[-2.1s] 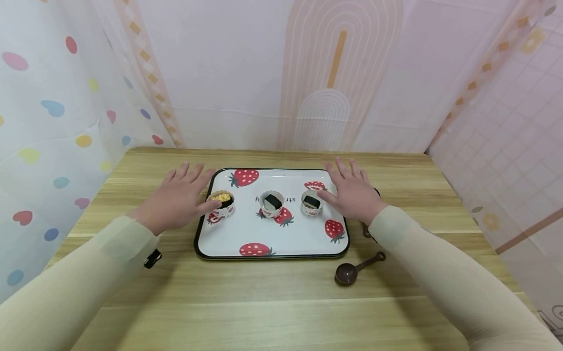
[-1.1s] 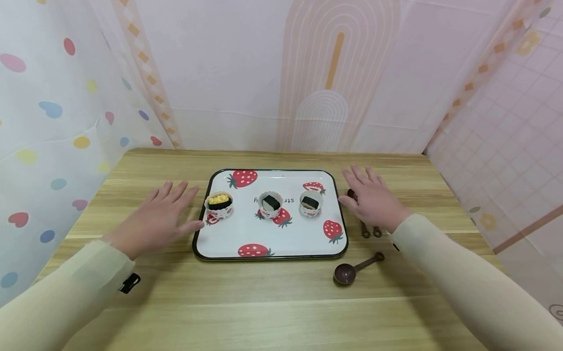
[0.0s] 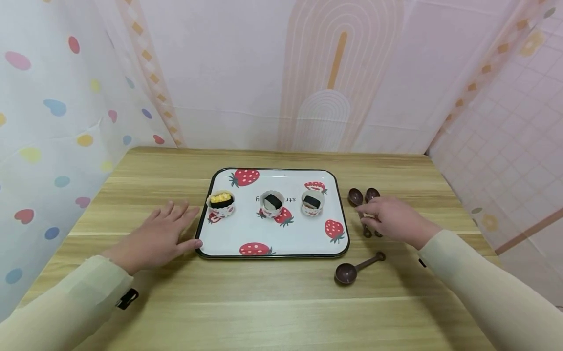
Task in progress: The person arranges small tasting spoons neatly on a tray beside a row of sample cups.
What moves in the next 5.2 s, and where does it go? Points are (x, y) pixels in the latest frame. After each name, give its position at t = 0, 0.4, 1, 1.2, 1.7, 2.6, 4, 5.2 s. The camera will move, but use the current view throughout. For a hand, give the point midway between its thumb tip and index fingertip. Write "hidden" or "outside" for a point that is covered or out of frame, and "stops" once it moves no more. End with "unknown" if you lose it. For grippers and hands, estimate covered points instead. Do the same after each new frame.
brown plastic spoon: (359, 267) (359, 267) (359, 267) (359, 267) (358, 267) (358, 266) (349, 242) (329, 213)
right hand: (344, 215) (346, 234) (349, 253) (351, 258) (354, 263) (361, 260) (355, 256) (327, 237)

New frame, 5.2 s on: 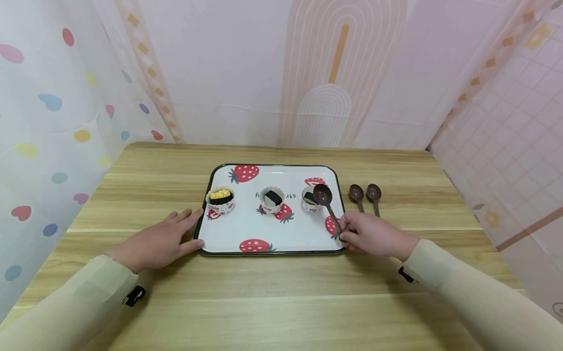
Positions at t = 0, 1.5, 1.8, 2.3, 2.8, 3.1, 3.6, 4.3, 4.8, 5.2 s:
brown plastic spoon: (330, 210) (291, 198) (279, 198) (264, 197) (255, 200) (253, 202) (251, 204) (250, 208) stops
right hand: (328, 234) (286, 227) (273, 226) (259, 225) (248, 229) (243, 230) (241, 232) (244, 235) stops

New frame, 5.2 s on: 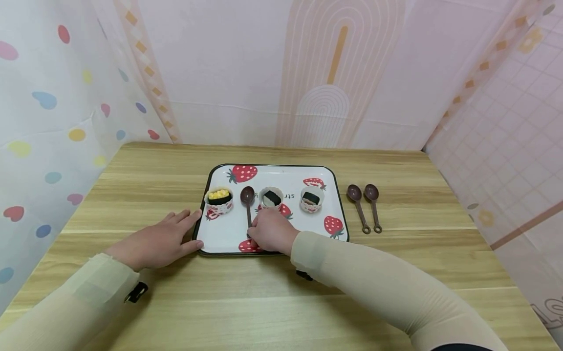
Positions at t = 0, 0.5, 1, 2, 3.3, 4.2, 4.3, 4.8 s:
right hand: (241, 238) (240, 238) (239, 238) (239, 229) (253, 199) (267, 194) (268, 194) (273, 195)

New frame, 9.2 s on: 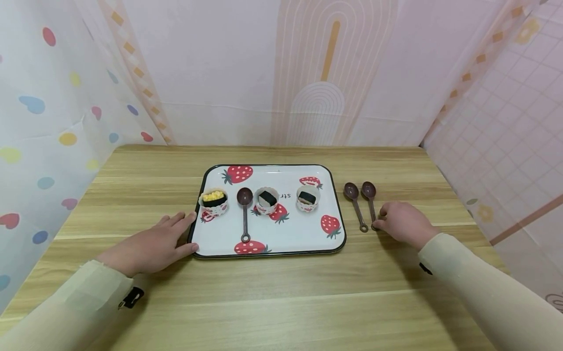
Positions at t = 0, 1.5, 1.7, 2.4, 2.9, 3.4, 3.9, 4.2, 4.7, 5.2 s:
brown plastic spoon: (371, 205) (372, 203) (374, 202) (373, 201) (372, 193) (365, 188) (357, 186) (350, 187) (339, 189) (327, 192)
right hand: (363, 221) (364, 225) (365, 225) (365, 225) (365, 217) (356, 213) (346, 212) (340, 213) (329, 215) (318, 219)

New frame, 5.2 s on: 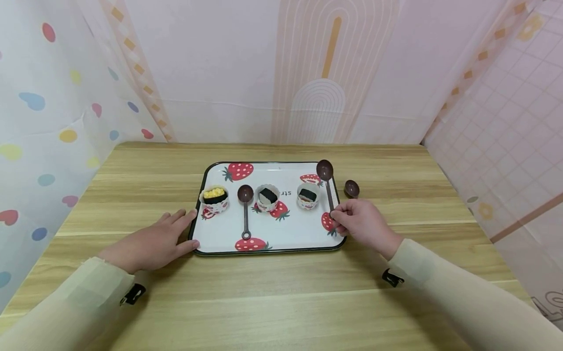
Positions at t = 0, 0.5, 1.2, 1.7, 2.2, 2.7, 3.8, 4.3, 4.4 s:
brown plastic spoon: (328, 189) (315, 193) (299, 200) (296, 202) (294, 206) (292, 208) stops
right hand: (319, 216) (308, 223) (294, 229) (290, 231) (288, 233) (288, 233) stops

